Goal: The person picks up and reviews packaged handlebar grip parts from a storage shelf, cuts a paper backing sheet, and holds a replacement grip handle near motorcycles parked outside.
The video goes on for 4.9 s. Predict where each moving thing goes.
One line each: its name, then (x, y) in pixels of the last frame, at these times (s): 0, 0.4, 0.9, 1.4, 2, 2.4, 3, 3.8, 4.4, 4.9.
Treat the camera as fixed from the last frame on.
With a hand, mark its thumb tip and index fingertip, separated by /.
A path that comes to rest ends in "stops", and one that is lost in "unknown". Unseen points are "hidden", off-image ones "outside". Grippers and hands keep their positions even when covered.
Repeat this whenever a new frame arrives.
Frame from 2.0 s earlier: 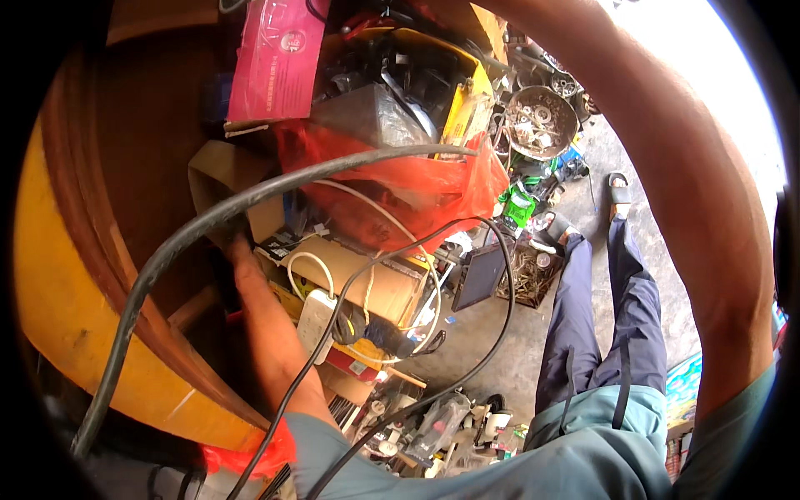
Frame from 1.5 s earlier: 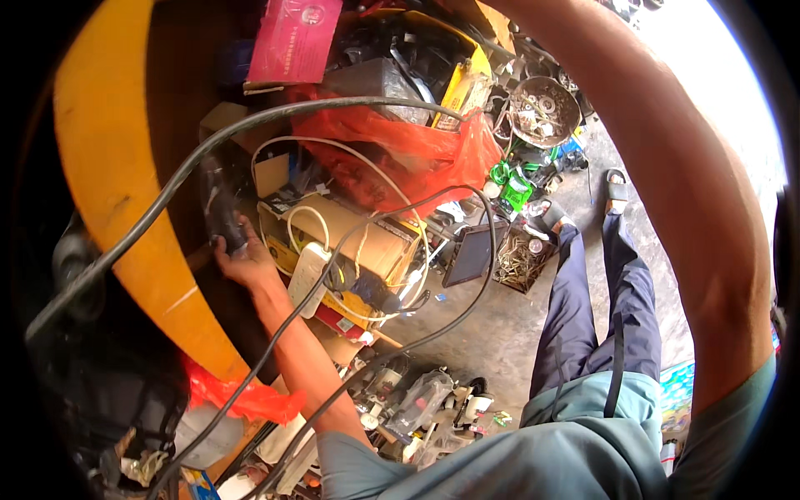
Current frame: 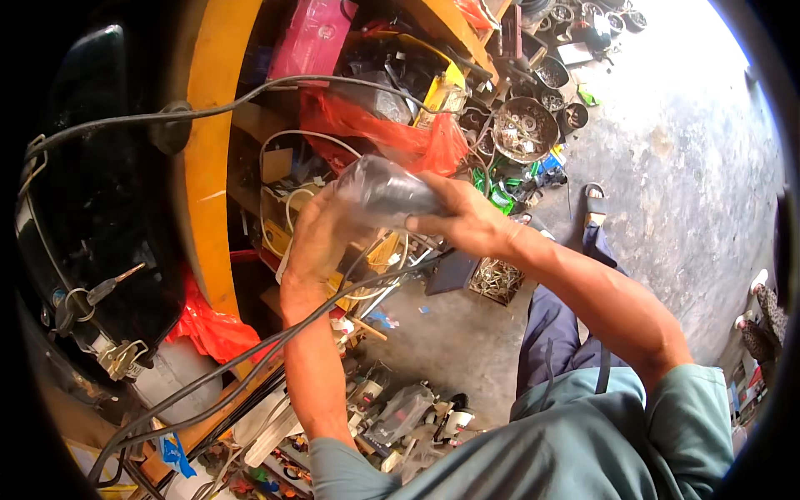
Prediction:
clear bag with black wired handlebar switch: (390, 194) (414, 216) (404, 218) (406, 185) (450, 195) (538, 218) (576, 227) (453, 184) (494, 179) (486, 195)
clear bag with black handlebar part: hidden hidden hidden hidden hidden hidden (232, 162) (353, 201) (404, 191) (402, 204)
left hand: (353, 187)/(367, 181) (364, 205)/(378, 206) (373, 222)/(377, 197) (233, 191)/(230, 190) (242, 155)/(233, 151) (242, 158)/(232, 152) (228, 180)/(216, 176) (325, 204)/(337, 185) (360, 203)/(389, 204) (379, 220)/(390, 189)
right hand: (414, 230)/(404, 190) (442, 199)/(432, 208) (420, 220)/(414, 200) (441, 199)/(435, 168) (471, 225)/(474, 173) (542, 255)/(564, 212) (570, 256)/(587, 236) (452, 231)/(458, 166) (471, 207)/(472, 173) (473, 248)/(467, 200)

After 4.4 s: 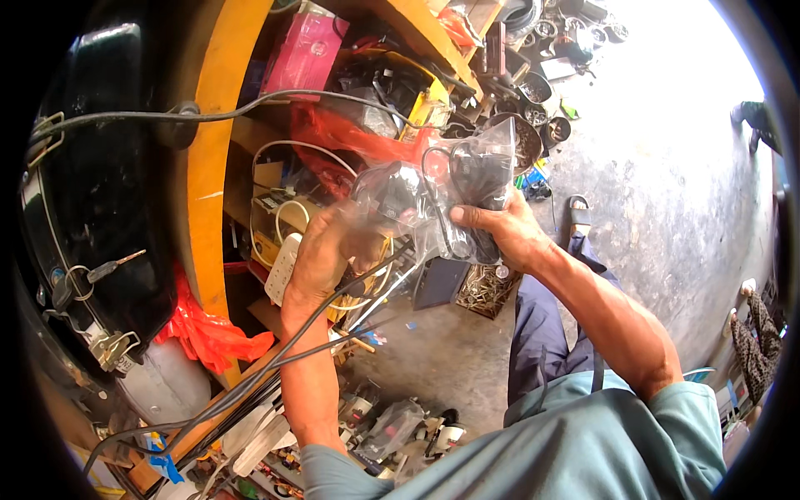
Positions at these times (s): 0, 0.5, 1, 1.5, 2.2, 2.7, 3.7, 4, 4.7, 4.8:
clear bag with black wired handlebar switch: (475, 187) (467, 202) (572, 243) (572, 262) (598, 252) (599, 251) (569, 240) (516, 214) (494, 214) (497, 213)
clear bag with black handlebar part: (390, 200) (388, 211) (534, 247) (544, 259) (565, 246) (567, 245) (534, 231) (477, 200) (461, 206) (462, 203)
clear bag with small black ring part: hidden hidden hidden hidden (240, 195) (219, 205) (308, 229) (372, 216) (402, 231) (411, 237)
left hand: (349, 210)/(376, 212) (366, 225)/(377, 198) (244, 195)/(233, 192) (243, 190)/(241, 190) (231, 211)/(229, 212) (207, 227)/(211, 227) (244, 249)/(243, 248) (297, 244)/(300, 219) (332, 233)/(362, 216) (345, 234)/(364, 218)
right hand: (453, 214)/(455, 183) (455, 252)/(450, 207) (575, 293)/(564, 258) (564, 301)/(559, 282) (590, 291)/(581, 276) (593, 287)/(585, 273) (555, 287)/(548, 256) (488, 258)/(487, 226) (468, 243)/(461, 237) (475, 246)/(466, 244)

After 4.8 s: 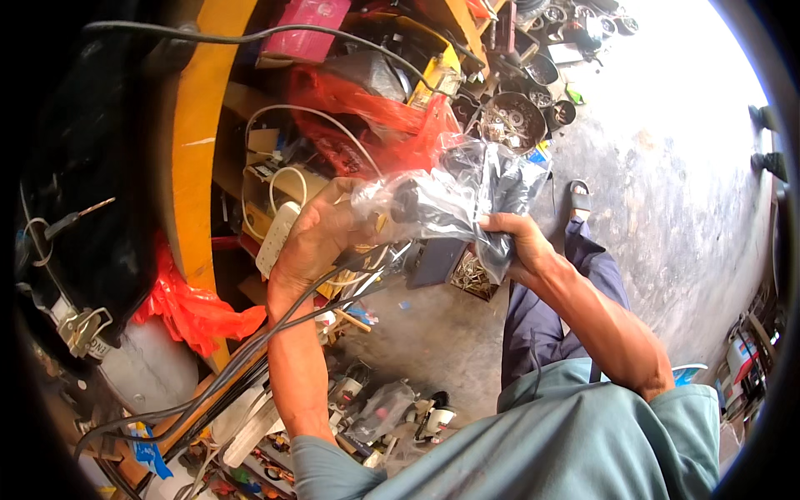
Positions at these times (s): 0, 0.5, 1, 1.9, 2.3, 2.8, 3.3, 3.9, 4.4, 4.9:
clear bag with black wired handlebar switch: (510, 185) (582, 210) (576, 257) (597, 245) (597, 242) (593, 256) (595, 257) (601, 250) (605, 242) (610, 248)
clear bag with black handlebar part: (472, 172) (554, 200) (556, 238) (578, 226) (576, 224) (574, 237) (574, 236) (580, 230) (586, 223) (591, 228)
clear bag with small black ring part: (419, 204) (549, 260) (541, 290) (562, 283) (557, 282) (550, 288) (550, 287) (559, 279) (565, 273) (568, 277)
plastic-wrapped black grip tube: hidden hidden hidden (220, 157) (211, 192) hidden hidden (204, 155) (233, 170) (234, 178)
left hand: (349, 197)/(368, 182) (227, 175)/(228, 172) (238, 150)/(241, 150) (215, 176)/(216, 168) (222, 182)/(217, 180) (240, 135)/(235, 135) (236, 131)/(228, 127) (203, 169)/(184, 158) (211, 181)/(220, 173) (216, 178)/(216, 177)
right hand: (486, 218)/(474, 217) (593, 254)/(572, 248) (574, 296)/(560, 283) (597, 284)/(580, 277) (600, 284)/(584, 278) (588, 295)/(574, 286) (589, 293)/(573, 286) (598, 288)/(583, 283) (604, 282)/(589, 278) (606, 288)/(591, 283)

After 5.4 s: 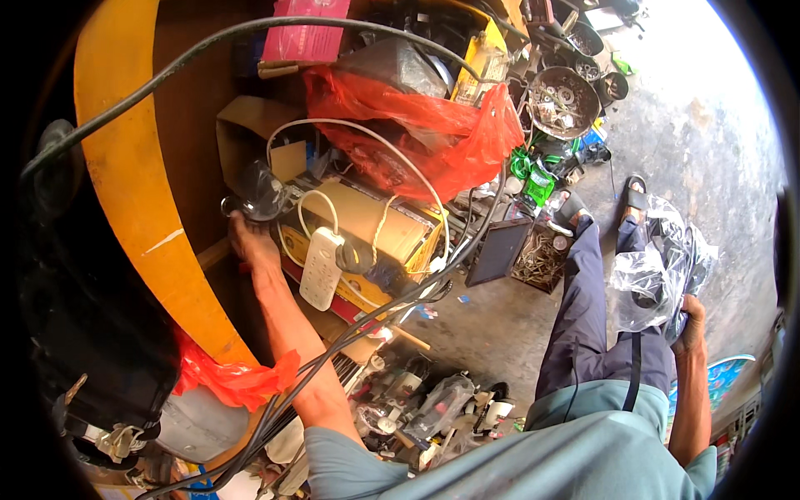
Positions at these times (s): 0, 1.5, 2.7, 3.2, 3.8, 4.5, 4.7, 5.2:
clear bag with black wired handlebar switch: (688, 254) (692, 252) (679, 259) (686, 258) (692, 247) (705, 224) (711, 228) (703, 251)
clear bag with black handlebar part: (666, 230) (672, 230) (656, 237) (666, 234) (673, 226) (686, 204) (693, 211) (687, 234)
clear bag with small black ring part: (641, 287) (648, 283) (629, 291) (637, 286) (649, 275) (664, 256) (671, 254) (667, 285)
crumpled clear plastic wrapper: hidden hidden (232, 179) (239, 217) (282, 318) (377, 292) (420, 283) hidden
left hand: (234, 217)/(237, 212) (262, 186)/(261, 194) (232, 174)/(232, 170) (216, 238)/(223, 220) (250, 314)/(264, 321) (340, 296)/(343, 293) (373, 286)/(378, 284) (271, 227)/(265, 225)
right hand: (683, 297)/(668, 293) (687, 297)/(672, 294) (672, 304)/(657, 300) (681, 299)/(666, 294) (690, 288)/(675, 287) (709, 269)/(696, 269) (712, 275)/(701, 273) (703, 297)/(692, 296)

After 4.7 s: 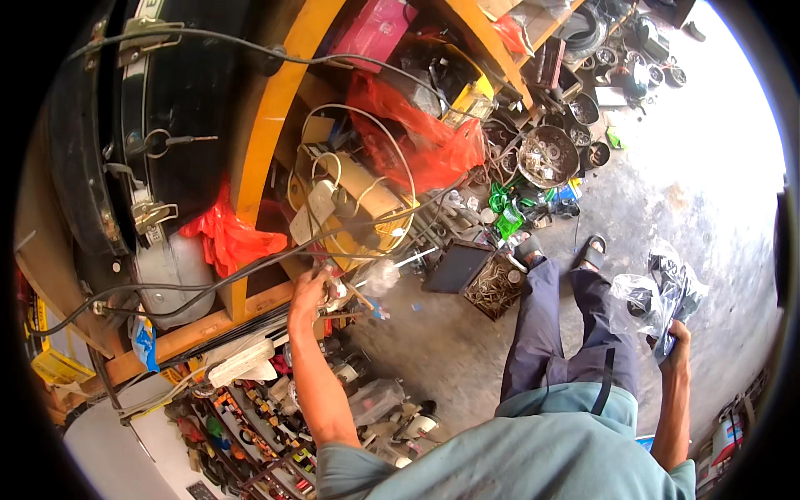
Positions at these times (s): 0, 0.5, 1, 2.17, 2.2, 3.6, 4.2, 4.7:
clear bag with black wired handlebar switch: (678, 285) (663, 304) (628, 326) (641, 313) (641, 313) (638, 309) (636, 315) (636, 316)
clear bag with black handlebar part: (664, 267) (651, 288) (614, 306) (626, 293) stops
clear bag with small black ring part: (636, 301) (625, 329) (586, 344) (595, 335) (595, 335) (592, 334) stops
plastic-wrapped black grip tube: hidden hidden hidden hidden hidden (221, 62) (221, 93) hidden
left hand: (326, 267)/(330, 267) (241, 164)/(234, 161) (238, 55)/(230, 57) (194, 105)/(199, 104) (200, 103)/(204, 101) (157, 90)/(178, 80) (240, 94)/(229, 96) (232, 108)/(231, 110)
right hand: (672, 324)/(661, 321) (659, 343)/(647, 342) (622, 361)/(610, 357) (631, 352)/(619, 346) stops

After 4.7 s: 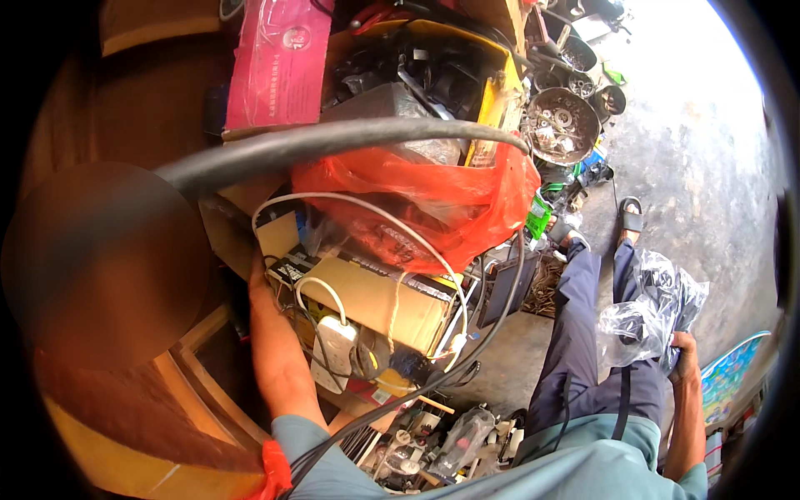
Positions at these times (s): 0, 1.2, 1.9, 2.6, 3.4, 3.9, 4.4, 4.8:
clear bag with small black ring part: (631, 331) (638, 321) (640, 318) (648, 319) (632, 332) (628, 333) (637, 323) (641, 326)
black switch housing with red button and cable: hidden (251, 257) (302, 274) (274, 297) hidden hidden (258, 246) hidden
left hand: (264, 245)/(264, 242) (232, 268)/(229, 242) (312, 285)/(289, 254) (284, 299)/(253, 285) (260, 220)/(257, 220) (246, 223)/(248, 223) (242, 240)/(251, 235) (251, 231)/(257, 225)
right hand: (673, 337)/(661, 333) (681, 328)/(668, 328) (681, 326)/(669, 326) (687, 328)/(676, 327) (674, 339)/(662, 336) (670, 342)/(659, 341) (678, 333)/(665, 331) (679, 336)/(669, 332)

